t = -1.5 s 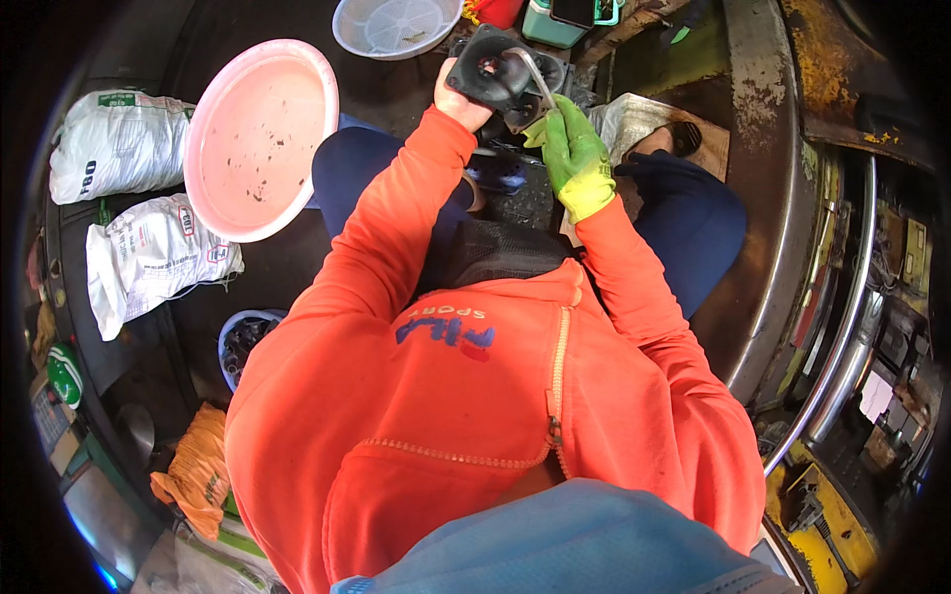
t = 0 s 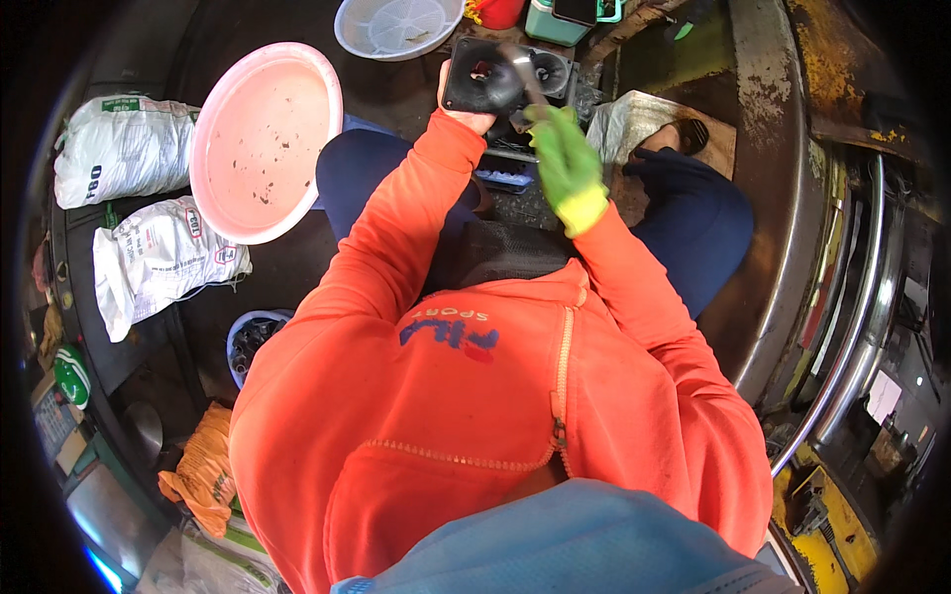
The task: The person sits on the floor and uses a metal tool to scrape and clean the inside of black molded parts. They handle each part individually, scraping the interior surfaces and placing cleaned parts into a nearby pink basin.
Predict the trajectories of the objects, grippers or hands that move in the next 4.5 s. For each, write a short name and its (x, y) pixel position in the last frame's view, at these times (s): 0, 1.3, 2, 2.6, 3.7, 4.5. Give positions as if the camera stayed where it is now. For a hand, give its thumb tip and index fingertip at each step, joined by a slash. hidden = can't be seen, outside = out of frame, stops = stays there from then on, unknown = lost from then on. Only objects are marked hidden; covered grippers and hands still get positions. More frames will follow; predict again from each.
bent metal rod tool: (530, 80) (508, 103) (528, 79) (525, 123) hidden hidden
black molded horn part: (483, 77) (500, 84) (481, 74) (428, 46) (389, 5) (389, 5)
left hand: (483, 57)/(508, 54) (470, 56)/(501, 52) (466, 48)/(499, 46) (401, 34)/(412, 35) (421, 37)/(445, 26) (440, 105)/(430, 56)
right hand: (530, 130)/(522, 120) (526, 129)/(524, 116) (541, 120)/(528, 114) (538, 148)/(538, 140) (834, 48)/(830, 33) (926, 354)/(922, 354)

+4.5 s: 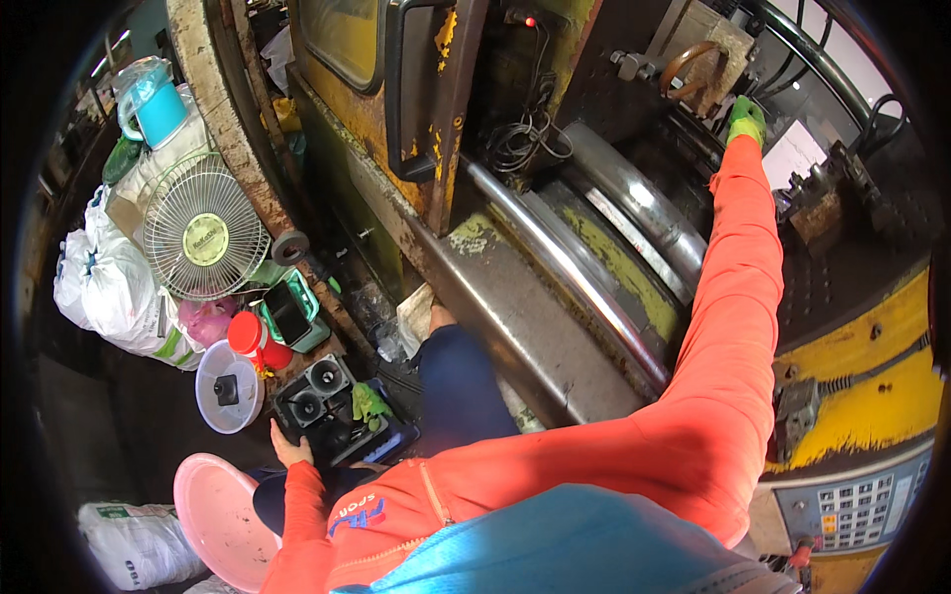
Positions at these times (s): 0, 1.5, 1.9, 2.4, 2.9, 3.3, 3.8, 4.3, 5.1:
yellow sliding machine door with window: (364, 82) (415, 17) (425, 20) (474, 67) (623, 139) (655, 151) (653, 168) stops
left hand: (303, 440)/(269, 417) (243, 523)/(245, 524) (228, 504)/(222, 510) (338, 411)/(325, 399) (333, 408)/(328, 400) (337, 417)/(332, 409) (327, 423)/(323, 417) stops
right hand: (738, 99)/(739, 105) (399, 88)/(412, 78) (421, 91)/(430, 88) (582, 181)/(660, 166) (825, 344)/(859, 356) (847, 385)/(864, 387) (827, 374)/(840, 372) (822, 375)/(833, 371) (822, 388)/(828, 379)

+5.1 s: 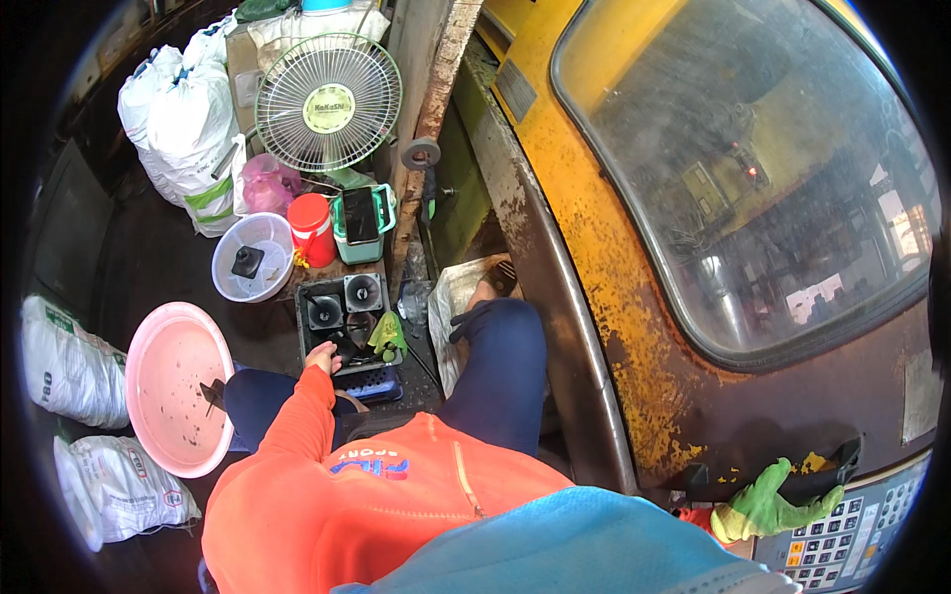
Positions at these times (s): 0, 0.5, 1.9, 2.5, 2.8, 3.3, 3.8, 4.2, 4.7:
bent metal rod tool: hidden hidden (368, 358) (368, 358) (371, 354) (349, 306) (387, 268) (388, 269) (360, 296)
black molded horn part: (361, 291) (361, 291) (361, 291) (361, 291) (361, 291) (361, 291) (370, 291) (351, 292) (335, 323)
left hand: (332, 345)/(329, 341) (331, 343)/(329, 339) (275, 300)/(279, 296) (307, 312)/(307, 308) (326, 322)/(322, 317) (302, 315)/(302, 313) (360, 307)/(364, 300) (332, 301)/(335, 299) (353, 328)/(337, 308)
right hand: (793, 467)/(798, 465) (789, 479)/(794, 474) (515, 251)/(507, 237) (389, 346)/(393, 335) (383, 354)/(386, 350) (406, 297)/(407, 310) (410, 302)/(405, 305) (379, 294)/(386, 294) (372, 319)/(375, 310)

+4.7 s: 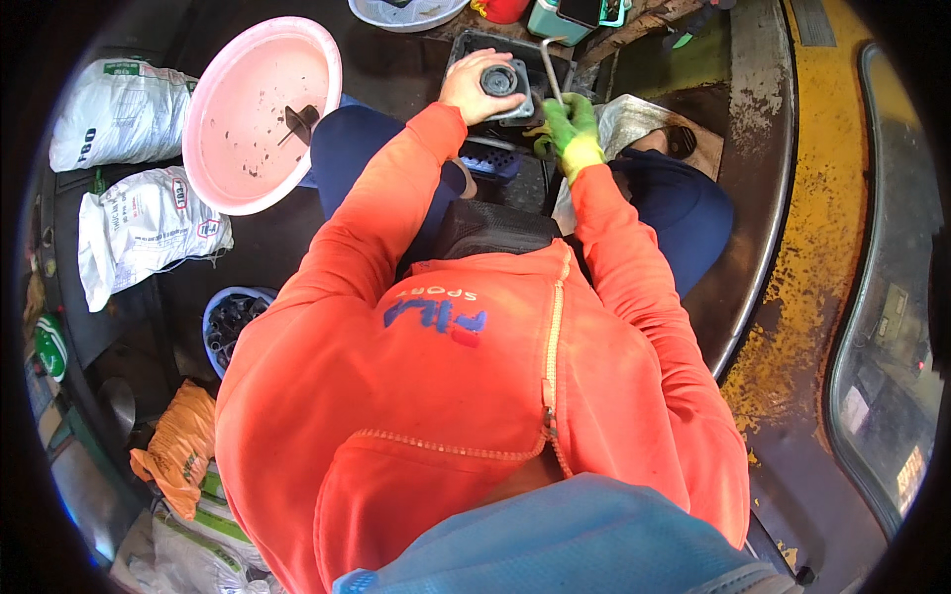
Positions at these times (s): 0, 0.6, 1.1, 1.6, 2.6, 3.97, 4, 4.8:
bent metal rod tool: (551, 73) (517, 93) (523, 82) (524, 87) (518, 109) (554, 68) (566, 68) (538, 72)
black molded horn part: (502, 86) (490, 71) (495, 76) (500, 83) (502, 90) (491, 63) (490, 64) (486, 57)
left hand: (519, 101)/(509, 72) (510, 80)/(495, 55) (509, 90)/(496, 69) (519, 93)/(502, 71) (518, 103)/(506, 77) (471, 45)/(497, 37) (470, 45)/(495, 37) (457, 35)/(489, 26)
right hand: (548, 102)/(554, 95) (526, 127)/(513, 133) (526, 127)/(522, 133) (530, 123)/(523, 135) (529, 127)/(526, 123) (559, 127)/(558, 105) (566, 128)/(566, 103) (546, 128)/(541, 106)

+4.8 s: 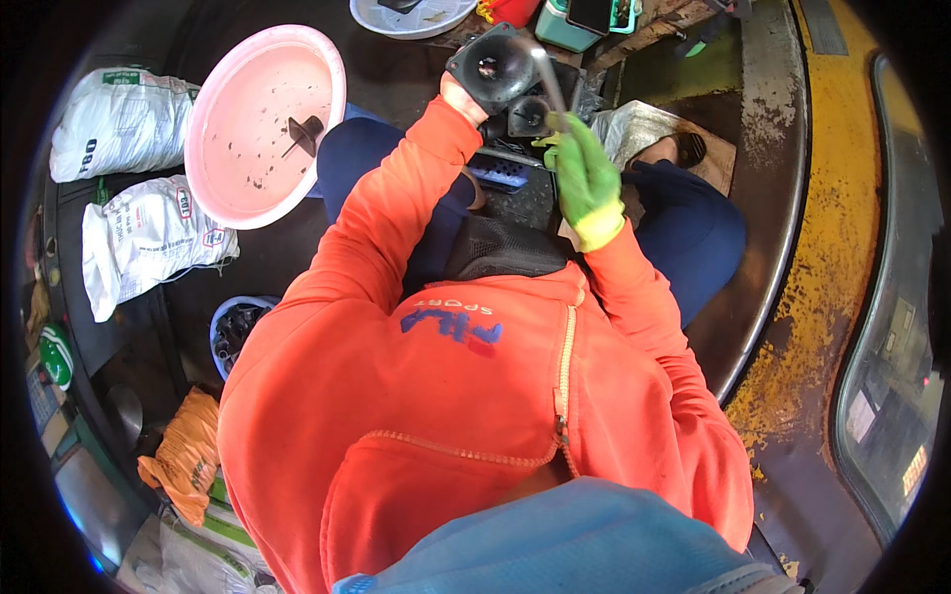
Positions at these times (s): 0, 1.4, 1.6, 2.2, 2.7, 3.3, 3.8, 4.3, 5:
bent metal rod tool: (551, 86) (539, 91) (550, 83) (533, 94) (558, 83) (533, 97) (569, 81) (545, 93) (577, 83)
left hand: (464, 44)/(498, 35) (495, 47)/(520, 49) (474, 40)/(500, 35) (495, 51)/(526, 51) (479, 42)/(510, 44) (483, 46)/(511, 39) (475, 42)/(501, 34) (488, 40)/(515, 36) (476, 42)/(501, 31)
right hand: (559, 143)/(553, 120) (547, 141)/(536, 128) (568, 144)/(562, 126) (551, 146)/(547, 126) (559, 139)/(559, 116) (552, 137)/(545, 126) (565, 140)/(554, 118) (557, 137)/(557, 115) (576, 144)/(575, 117)

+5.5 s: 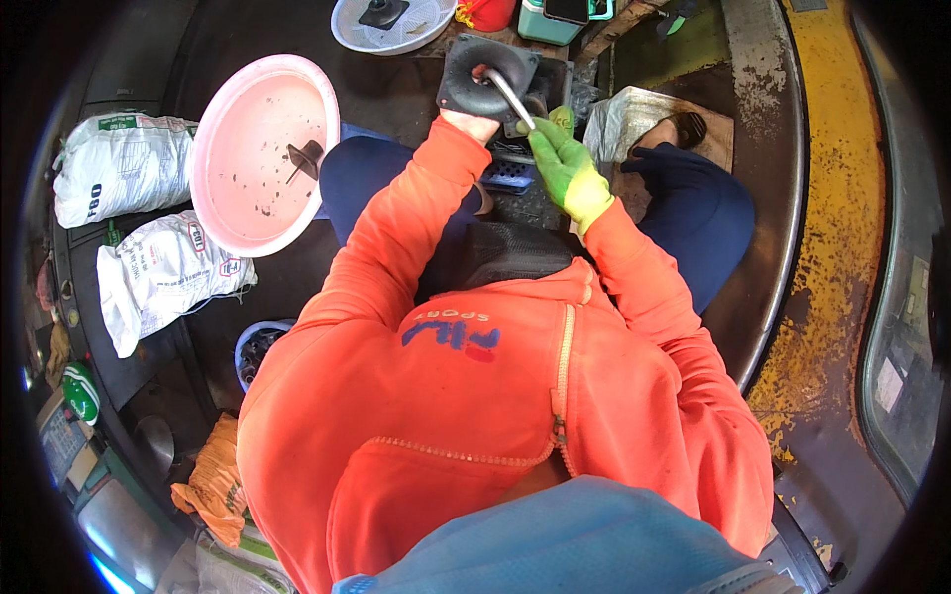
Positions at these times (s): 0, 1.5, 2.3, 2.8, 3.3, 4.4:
bent metal rod tool: (510, 98) (598, 77) (560, 79) (552, 70) (570, 78) (525, 76)
black molded horn part: (486, 79) hidden (419, 12) stops
black molded horn part: hidden (485, 83) (522, 89) (491, 82) (495, 83) (491, 75)
left hand: (452, 51)/(478, 42) (466, 81)/(470, 76) (498, 82)/(504, 83) (512, 94)/(496, 66) (516, 94)/(495, 70) (469, 51)/(493, 47)
right hand: (534, 141)/(523, 129) (597, 114)/(573, 109) (545, 98)/(543, 100) (553, 115)/(547, 113) (545, 130)/(532, 130) (546, 122)/(543, 102)

